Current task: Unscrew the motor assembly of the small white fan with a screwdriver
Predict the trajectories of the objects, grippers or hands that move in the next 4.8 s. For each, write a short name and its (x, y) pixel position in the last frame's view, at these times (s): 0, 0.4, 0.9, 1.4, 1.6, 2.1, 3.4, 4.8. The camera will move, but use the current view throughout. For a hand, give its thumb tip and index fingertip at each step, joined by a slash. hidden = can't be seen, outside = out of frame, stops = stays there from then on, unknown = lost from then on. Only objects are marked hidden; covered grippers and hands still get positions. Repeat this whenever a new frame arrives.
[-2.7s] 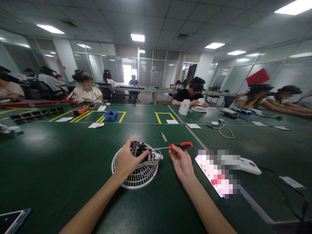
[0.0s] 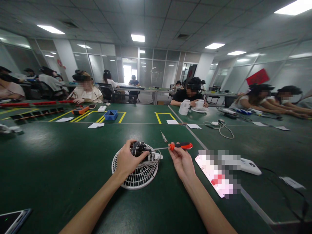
red and black screwdriver: (175, 147) (176, 148) (175, 149) (175, 148) (175, 148) (176, 149) (178, 150) (169, 154)
right hand: (174, 147)/(178, 144) (177, 143)/(177, 145) (174, 143)/(179, 144) (172, 145)/(178, 144) (172, 146)/(179, 144) (172, 146)/(180, 145) (174, 144)/(178, 148) (166, 148)/(168, 151)

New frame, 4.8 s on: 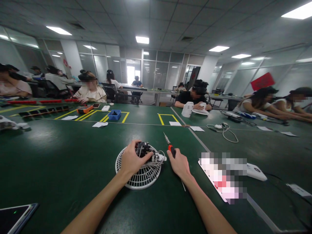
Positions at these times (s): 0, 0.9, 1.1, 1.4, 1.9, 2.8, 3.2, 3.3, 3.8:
right hand: (169, 150)/(171, 153) (169, 154)/(168, 147) (170, 153)/(168, 147) (171, 152)/(172, 148) (172, 151)/(174, 151) (173, 150)/(176, 154) (172, 150)/(176, 153) (172, 150)/(175, 150) (169, 153)/(172, 149)

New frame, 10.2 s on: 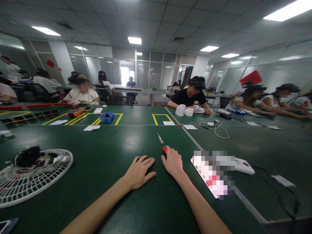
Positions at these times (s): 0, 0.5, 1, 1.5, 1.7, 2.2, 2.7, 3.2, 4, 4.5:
small white fan grille with black motor assembly: (32, 173) (32, 173) (32, 173) (34, 169) (42, 171) (98, 156) (132, 156) (134, 156) stops
left hand: (156, 173)/(156, 160) (154, 174)/(156, 162) (83, 142)/(74, 132) (59, 150)/(49, 146) (70, 147)/(63, 147) (117, 147)/(112, 143) (149, 156)/(147, 140) (148, 156)/(135, 136) (145, 161)/(137, 137) (145, 161)/(140, 140)
right hand: (164, 155)/(165, 147) (164, 155)/(164, 146) (163, 155)/(163, 146) (160, 156)/(159, 147) (155, 158)/(152, 152) (153, 161)/(149, 160) (155, 160)/(152, 162) (161, 154)/(157, 153) (161, 150)/(160, 145) (157, 151)/(156, 147)

